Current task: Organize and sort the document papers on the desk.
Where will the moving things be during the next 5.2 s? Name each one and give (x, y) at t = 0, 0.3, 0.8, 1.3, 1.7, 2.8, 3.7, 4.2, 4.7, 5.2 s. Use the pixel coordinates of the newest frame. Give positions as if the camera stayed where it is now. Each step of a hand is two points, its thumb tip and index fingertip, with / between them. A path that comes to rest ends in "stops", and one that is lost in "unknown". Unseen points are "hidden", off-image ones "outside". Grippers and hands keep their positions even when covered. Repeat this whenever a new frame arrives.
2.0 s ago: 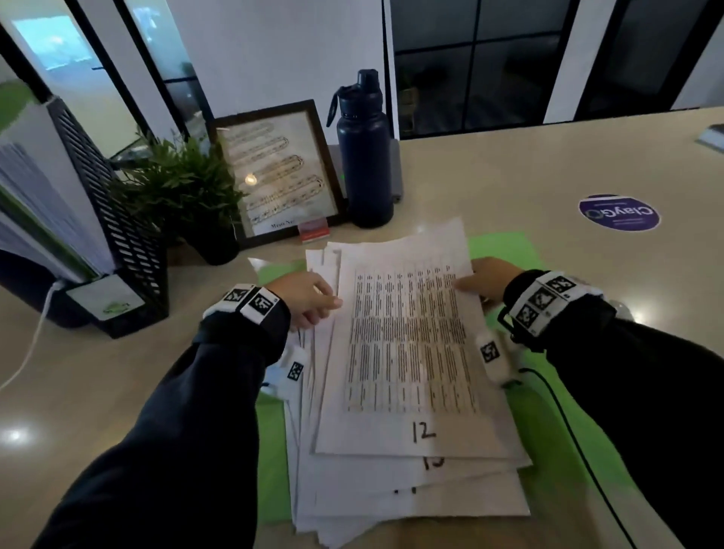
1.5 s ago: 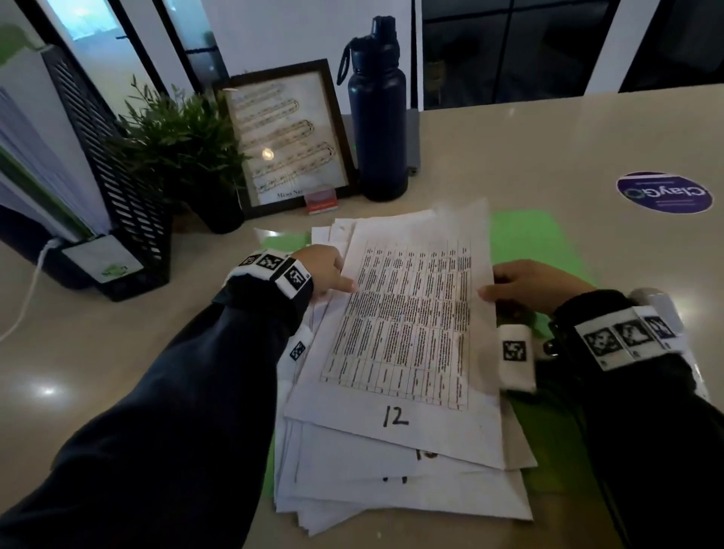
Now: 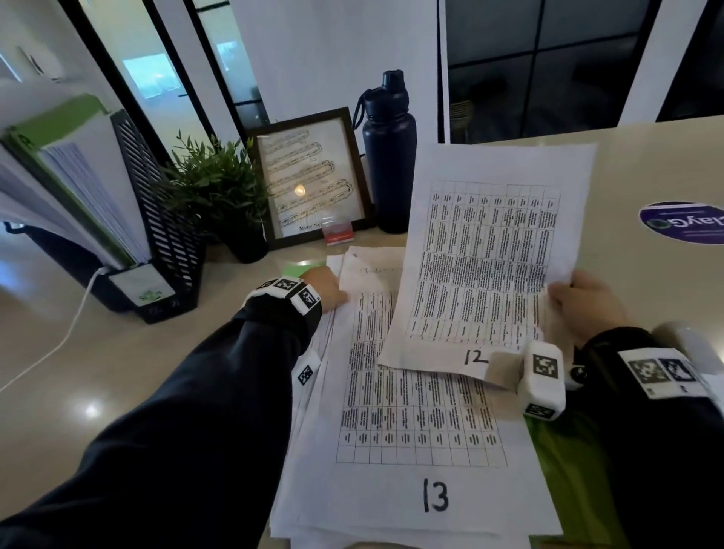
printed sheet numbered 12: (486, 263) (466, 280) (467, 283) (479, 264) (499, 242) (503, 251) (483, 278) (522, 249) (501, 260) (524, 241)
printed sheet numbered 13: (413, 396) (410, 405) (410, 404) (394, 351) (389, 305) (395, 320) (384, 315) hidden hidden hidden
printed sheet numbered 19: hidden hidden hidden (391, 455) (391, 455) (391, 455) (391, 455) (389, 409) (392, 417) (384, 334)
left hand: (345, 296)/(333, 301) (351, 303)/(340, 301) (358, 299)/(356, 268) (350, 260)/(337, 275) (348, 224)/(335, 241) (353, 290)/(347, 284) (361, 307)/(352, 285) (363, 314)/(350, 304) (368, 311)/(364, 301) (327, 235)/(324, 253)
right hand: (557, 287)/(541, 276) (537, 291)/(522, 284) (538, 291)/(522, 288) (549, 281)/(534, 271) (560, 265)/(548, 273) (559, 283)/(552, 267) (550, 298)/(530, 278) (576, 276)/(569, 263) (561, 285)/(549, 262) (574, 279)/(563, 259)

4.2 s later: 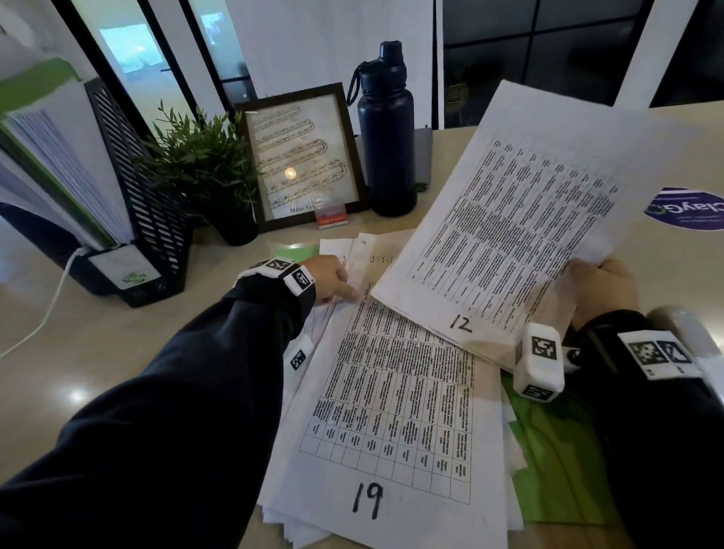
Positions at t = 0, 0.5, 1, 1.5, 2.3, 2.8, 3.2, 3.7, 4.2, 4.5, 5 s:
printed sheet numbered 12: (520, 232) (498, 244) (522, 225) (517, 227) (503, 220) (464, 266) (486, 252) (485, 256) (486, 254) (477, 257) (494, 242)
printed sheet numbered 19: (390, 394) (394, 402) (386, 315) (387, 321) (378, 321) (403, 417) (414, 404) (417, 403) (417, 405) (414, 401) (423, 382)
left hand: (358, 298)/(344, 288) (362, 295)/(358, 285) (320, 216)/(317, 235) (323, 221)/(319, 237) (321, 220)/(319, 226) (350, 229)/(360, 225) (356, 241)/(373, 228) (364, 255)/(371, 223) (367, 274)/(383, 264) (366, 269)/(385, 253) (372, 263)/(384, 248)
right hand: (574, 260)/(568, 247) (558, 269)/(547, 246) (572, 263)/(561, 242) (568, 264)/(587, 240) (554, 252)/(545, 253) (520, 281)/(509, 251) (537, 271)/(529, 241) (542, 269)/(529, 245) (542, 269)/(533, 247) (536, 271)/(524, 256) (543, 256)/(536, 254)

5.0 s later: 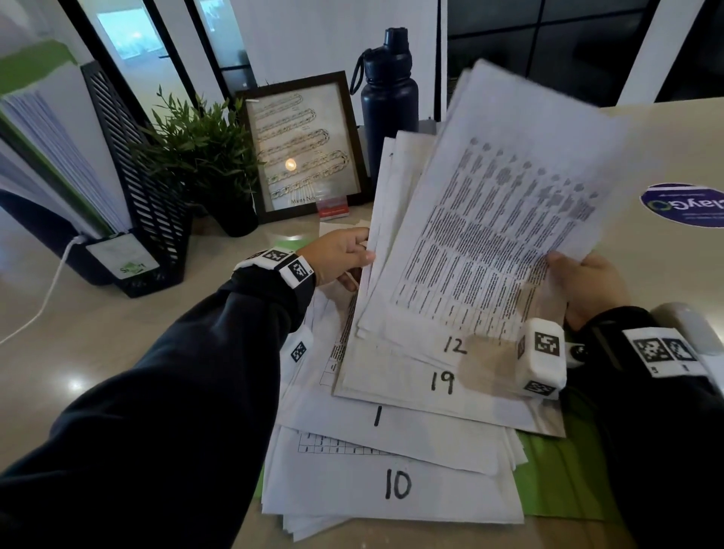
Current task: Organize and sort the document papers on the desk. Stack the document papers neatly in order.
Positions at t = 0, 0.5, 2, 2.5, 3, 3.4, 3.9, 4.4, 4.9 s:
printed sheet numbered 12: (498, 235) (547, 204) (495, 263) (482, 344) (469, 328) (460, 316) (448, 301) stops
printed sheet numbered 19: (424, 376) (411, 297) (366, 313) hidden hidden hidden hidden hidden hidden
printed sheet numbered 20: hidden (377, 277) (279, 120) (404, 234) (456, 304) (505, 310) (634, 343) (626, 311) (626, 311)
white stapler: (683, 324) (683, 324) (683, 324) (683, 324) (683, 324) outside outside (384, 296) (242, 285)
left hand: (373, 256)/(386, 241) (345, 233)/(343, 242) (175, 111)/(189, 115) (328, 218)/(331, 230) (381, 282)/(387, 250) (426, 293)/(443, 266) (527, 275)/(514, 246) (446, 288)/(436, 287) (262, 291)/(245, 297)
right hand: (547, 251)/(540, 248) (592, 242)/(596, 256) (545, 261)/(542, 263) (517, 279)/(518, 252) (645, 301)/(670, 280) (707, 353)/(711, 340) (722, 244)/outside (412, 232)/(393, 256) (429, 302)/(443, 288)

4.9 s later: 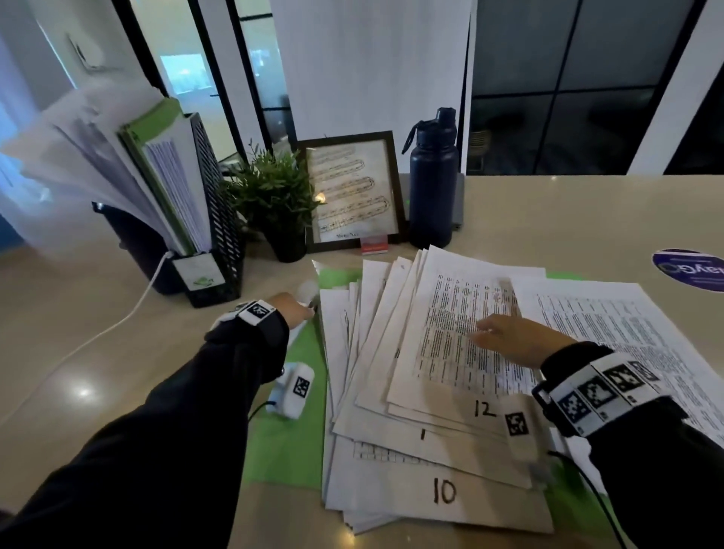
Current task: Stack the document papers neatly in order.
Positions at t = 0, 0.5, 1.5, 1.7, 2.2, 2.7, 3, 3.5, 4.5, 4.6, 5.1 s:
printed sheet numbered 12: (466, 334) (466, 334) (466, 334) (466, 334) (474, 336) (472, 335) (472, 333) (476, 334) (516, 309) (519, 311) (515, 316)
printed sheet numbered 20: (622, 345) (621, 364) (693, 389) (681, 393) stops
stack of printed papers: (430, 379) (430, 379) (430, 379) (430, 379) (430, 379) (430, 379) (441, 376) (458, 370) (475, 328) (475, 332) (467, 343)
left hand: (316, 312)/(298, 316) (395, 272)/(385, 266) (500, 335)/(483, 330) (436, 319)/(426, 319) (415, 352)/(406, 358) (361, 354)/(347, 340) (352, 343)/(334, 351) (400, 385)/(403, 375) (441, 362)/(416, 315) (455, 363)/(416, 305) (378, 352)/(388, 349)
right hand: (466, 335)/(475, 324) (574, 319)/(581, 321) outside outside (536, 359)/(541, 371) (528, 365)/(531, 368) (531, 367)/(532, 367) (534, 368)/(532, 364) (507, 339)/(498, 357) (503, 347)/(491, 371) (496, 366)/(508, 393)

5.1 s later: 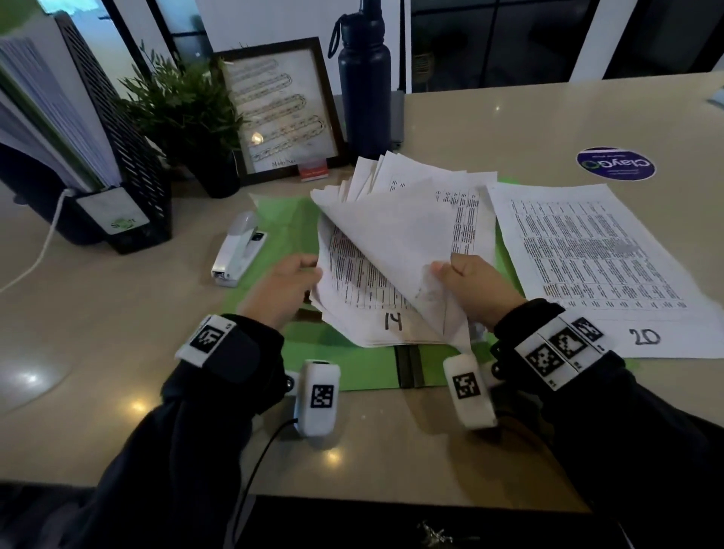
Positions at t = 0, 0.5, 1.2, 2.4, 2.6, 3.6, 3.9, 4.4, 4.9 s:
printed sheet numbered 12: (452, 221) (428, 224) (454, 216) (435, 226) (433, 226) (445, 222) (439, 227) (433, 230) (432, 232)
printed sheet numbered 18: hidden hidden (352, 291) (346, 359) stops
printed sheet numbered 17: hidden hidden hidden hidden hidden (334, 293) (338, 322) stops
left hand: (319, 263)/(329, 260) (342, 274)/(350, 290) (324, 293)/(329, 269) (335, 261)/(328, 257) (382, 272)/(359, 254) (309, 297)/(326, 293) (330, 267)/(316, 247) (351, 222)/(365, 253) (337, 238)/(348, 255)
right hand: (432, 261)/(444, 284) (397, 246)/(364, 197) (424, 249)/(421, 268) (398, 264)/(392, 265) (400, 258)/(410, 288) (424, 249)/(432, 266) (401, 263)/(420, 279) (373, 286)/(366, 271) (371, 292)/(362, 270)

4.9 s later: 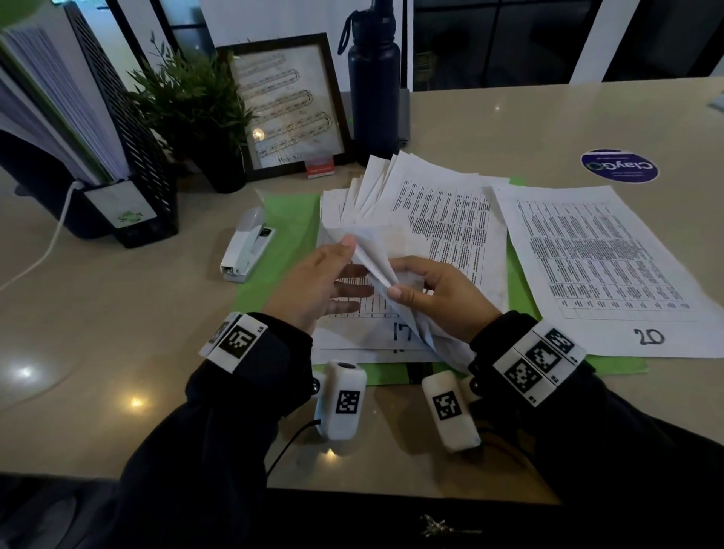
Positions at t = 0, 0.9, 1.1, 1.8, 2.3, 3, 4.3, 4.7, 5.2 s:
printed sheet numbered 12: (443, 230) (467, 217) (453, 225) (447, 227) (448, 226) (449, 223) (468, 216) (457, 220) (451, 228)
printed sheet numbered 16: hidden (360, 278) (377, 327) (377, 327) (377, 327) (377, 327) hidden hidden hidden
printed sheet numbered 14: hidden hidden hidden hidden hidden hidden (372, 274) (372, 293) (372, 293)
left hand: (351, 235)/(360, 252) (315, 280)/(303, 273) (332, 255)/(303, 218) (367, 241)/(381, 263) (370, 245)/(383, 264) (358, 264)/(370, 273) (329, 264)/(314, 285) (346, 247)/(325, 223) (373, 264)/(374, 258)
right hand: (384, 289)/(374, 267) (431, 242)/(433, 267) (420, 249)/(430, 282) (375, 307)/(375, 280) (380, 295)/(378, 275) (410, 268)/(415, 283) (447, 254)/(434, 237) (429, 255)/(436, 221) (377, 291)/(370, 271)

